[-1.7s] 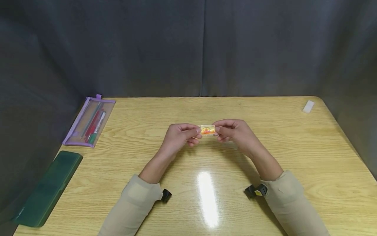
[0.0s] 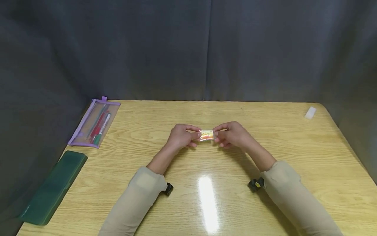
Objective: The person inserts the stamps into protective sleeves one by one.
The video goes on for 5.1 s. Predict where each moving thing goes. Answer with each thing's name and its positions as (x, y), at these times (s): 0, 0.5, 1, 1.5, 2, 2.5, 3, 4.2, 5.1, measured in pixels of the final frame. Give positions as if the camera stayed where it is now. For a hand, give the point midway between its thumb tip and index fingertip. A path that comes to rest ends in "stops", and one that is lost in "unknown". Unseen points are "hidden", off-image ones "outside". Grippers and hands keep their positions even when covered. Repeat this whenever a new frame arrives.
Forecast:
left hand: (202, 132) (201, 132) (201, 133) (200, 133) (198, 131) (208, 127) (217, 134) (227, 145) (225, 149)
right hand: (214, 132) (213, 133) (213, 133) (212, 133) (216, 131) (232, 126) (241, 126) (229, 135) (231, 133)

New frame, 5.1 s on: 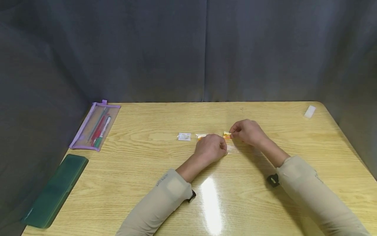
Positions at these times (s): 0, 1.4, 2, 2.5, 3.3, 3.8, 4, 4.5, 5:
yellow and orange stamp: (227, 136) (231, 128) (226, 130) (226, 129) (224, 130) (223, 129) (223, 128) (221, 128) (220, 129)
clear plastic sleeve: (230, 149) (206, 132) (207, 132) (207, 132) (207, 133) (206, 130) stops
left hand: (224, 150) (205, 130) stops
right hand: (230, 134) (232, 127) (227, 127) (228, 127) (226, 129) (225, 128) (224, 128) (223, 128) (221, 130)

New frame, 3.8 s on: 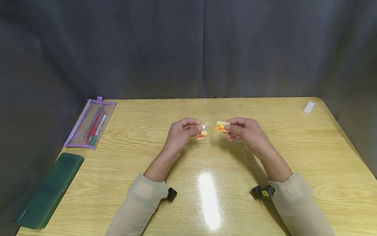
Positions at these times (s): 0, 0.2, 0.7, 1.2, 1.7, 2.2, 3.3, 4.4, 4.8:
yellow and orange stamp: (222, 127) (222, 125) (220, 125) (218, 127) (218, 130) (214, 133) (214, 133) (213, 132) (215, 135)
clear plastic sleeve: (204, 127) (205, 127) (207, 128) (207, 127) (208, 130) (212, 133) (213, 134) (213, 132) (214, 135)
left hand: (202, 125) (203, 125) (204, 125) (204, 125) (206, 127) (208, 129) (210, 130) stops
right hand: (223, 125) (223, 125) (221, 125) (220, 127) (220, 130) stops

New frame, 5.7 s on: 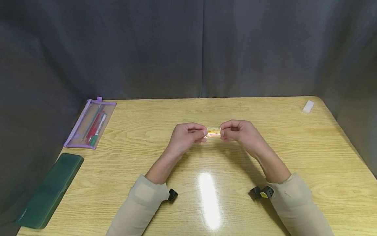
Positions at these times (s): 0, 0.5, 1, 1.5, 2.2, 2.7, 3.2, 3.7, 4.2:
yellow and orange stamp: (214, 132) (216, 128) (220, 127) (220, 127) (219, 128) (219, 131) stops
clear plastic sleeve: (213, 132) (215, 128) (220, 128) (220, 127) (219, 128) (219, 131) stops
left hand: (207, 130) (209, 128) (213, 126) (213, 126) (213, 126) (214, 128) (214, 126) (220, 123) (230, 125)
right hand: (220, 131) (222, 126) (226, 125) (225, 126) (225, 126) (225, 128) (229, 124) (242, 124) (249, 126)

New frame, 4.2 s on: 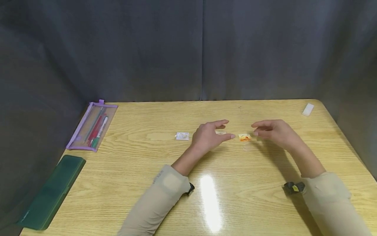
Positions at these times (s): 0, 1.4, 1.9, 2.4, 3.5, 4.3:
yellow and orange stamp: (244, 137) (244, 137) (245, 137) (245, 136) (230, 125) (223, 125)
clear plastic sleeve: (246, 147) (246, 147) (245, 149) (242, 151) (202, 129) (204, 128)
left hand: (230, 128) (242, 148) (239, 151) (234, 151) (209, 126) (204, 123)
right hand: (249, 129) (246, 134) (246, 136) (247, 135) (232, 124) (225, 123)

